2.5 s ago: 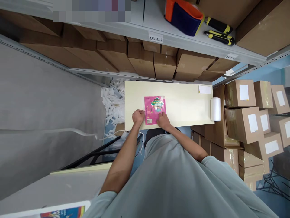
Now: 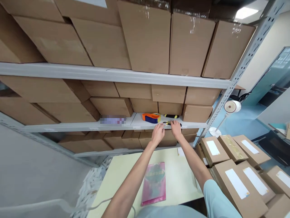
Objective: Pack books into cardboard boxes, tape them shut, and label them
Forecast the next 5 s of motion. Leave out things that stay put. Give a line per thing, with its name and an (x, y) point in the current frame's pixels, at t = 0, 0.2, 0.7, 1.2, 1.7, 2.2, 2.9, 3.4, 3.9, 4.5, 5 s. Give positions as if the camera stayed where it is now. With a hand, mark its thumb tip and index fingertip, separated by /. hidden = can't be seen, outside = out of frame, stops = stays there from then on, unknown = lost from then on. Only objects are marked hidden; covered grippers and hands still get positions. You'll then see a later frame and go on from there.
yellow and black utility knife: (171, 124) (172, 130) (177, 174) (176, 175) (171, 170) (172, 171) (176, 188) (179, 201) (174, 134) (171, 121) (174, 121)
left hand: (163, 129)/(166, 126) (160, 142)/(164, 139) (167, 178)/(166, 171) (171, 175)/(170, 167) (170, 175)/(169, 166) (170, 175)/(168, 165) (169, 177)/(168, 166) (171, 173)/(168, 166) (166, 135)/(167, 134) (154, 149)/(155, 147) unknown
right hand: (173, 125)/(170, 122) (174, 134)/(174, 129) (176, 179)/(178, 175) (174, 179)/(177, 174) (170, 174)/(172, 167) (170, 175)/(170, 165) (176, 197)/(174, 184) (180, 208)/(178, 197) (175, 138)/(175, 133) (173, 124)/(171, 120) (165, 189)/(162, 186)

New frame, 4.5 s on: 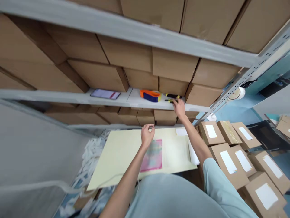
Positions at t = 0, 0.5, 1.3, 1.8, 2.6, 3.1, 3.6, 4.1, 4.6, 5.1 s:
pink book: (152, 156) (155, 154) (155, 140) (154, 130) (146, 123) (129, 138) (107, 142) (112, 148) (120, 146) (122, 146)
translucent foam wrap sheet: (152, 156) (155, 154) (155, 140) (154, 130) (145, 124) (123, 140) (100, 145) (107, 150) (115, 147) (117, 149)
right hand: (175, 105)/(173, 100) (162, 162)/(159, 159) (163, 141)/(163, 141) (169, 129)/(169, 133) (134, 142)/(140, 135) (123, 139)/(128, 138) (104, 144)/(116, 139) (112, 147)/(115, 150) (120, 142)/(124, 142) (114, 144)/(118, 138)

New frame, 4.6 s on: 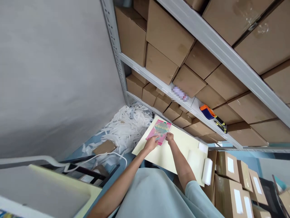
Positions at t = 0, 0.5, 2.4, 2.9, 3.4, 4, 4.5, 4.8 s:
pink book: (159, 131) (163, 139) (193, 147) stops
long brown cardboard box: hidden hidden hidden hidden (148, 213) (196, 145) (203, 153) (201, 152)
left hand: (158, 141)/(160, 137) (146, 147)/(147, 144) unknown

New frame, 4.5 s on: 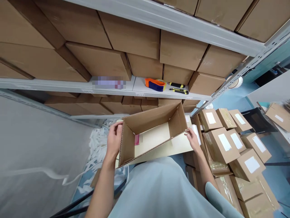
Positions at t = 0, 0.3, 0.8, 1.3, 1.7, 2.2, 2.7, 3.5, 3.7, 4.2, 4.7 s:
long brown cardboard box: (153, 132) (148, 133) (161, 126) (171, 125) (167, 124) (165, 125) (163, 125) (164, 129) stops
left hand: (118, 126)/(120, 124) (122, 148)/(116, 142) (125, 133)/(126, 128) (154, 132)/(153, 127) (157, 130)/(156, 127) (156, 131)/(155, 135) (148, 123)/(149, 129) (148, 124)/(146, 123) (151, 128)/(146, 123) (149, 127)/(142, 118) (149, 126)/(142, 116)
right hand: (185, 133)/(184, 128) (180, 123)/(180, 122) (197, 125)/(197, 131) (195, 127)/(193, 124) (190, 125)/(186, 123) (189, 119)/(186, 128) (182, 112)/(184, 121) (184, 117)/(184, 118) (182, 120)/(184, 119) (182, 123)/(184, 122) (182, 123)/(183, 122)

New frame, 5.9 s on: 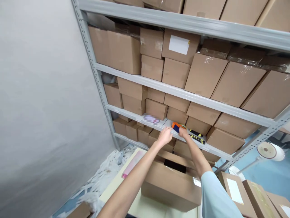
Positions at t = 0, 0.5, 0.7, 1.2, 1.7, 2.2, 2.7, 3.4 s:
long brown cardboard box: (172, 180) (172, 180) (172, 180) (172, 180) (172, 180) (172, 180) (172, 180) (172, 173)
orange and blue tape dispenser: (177, 128) (184, 141) (189, 145) (171, 169) (171, 175) (176, 170) (187, 158) (184, 166)
left hand: (171, 134)/(174, 130) (176, 151)/(177, 150) (180, 159)/(182, 157) (162, 159)/(163, 160) (160, 164)/(160, 166) (155, 157)/(154, 159) (151, 156)/(149, 160) (151, 159)/(149, 161)
right hand: (177, 133)/(178, 129) (180, 150)/(180, 144) (184, 153)/(182, 148) (171, 183)/(172, 176) (171, 189)/(173, 181) (170, 172)/(175, 173) (181, 157)/(186, 161) (178, 164)/(184, 167)

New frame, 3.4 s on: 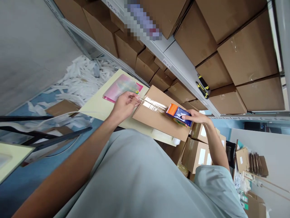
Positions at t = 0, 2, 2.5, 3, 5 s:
orange and blue tape dispenser: (179, 115) (211, 143) (200, 139) (198, 128) (187, 67)
left hand: (140, 97)/(138, 98) (154, 105)/(147, 97) (165, 114)/(156, 101) (156, 108)/(150, 94) (156, 109)/(147, 101)
right hand: (181, 120)/(182, 120) (214, 146)/(212, 147) (201, 142)/(201, 146) (198, 131)/(199, 132) (188, 128)/(188, 130)

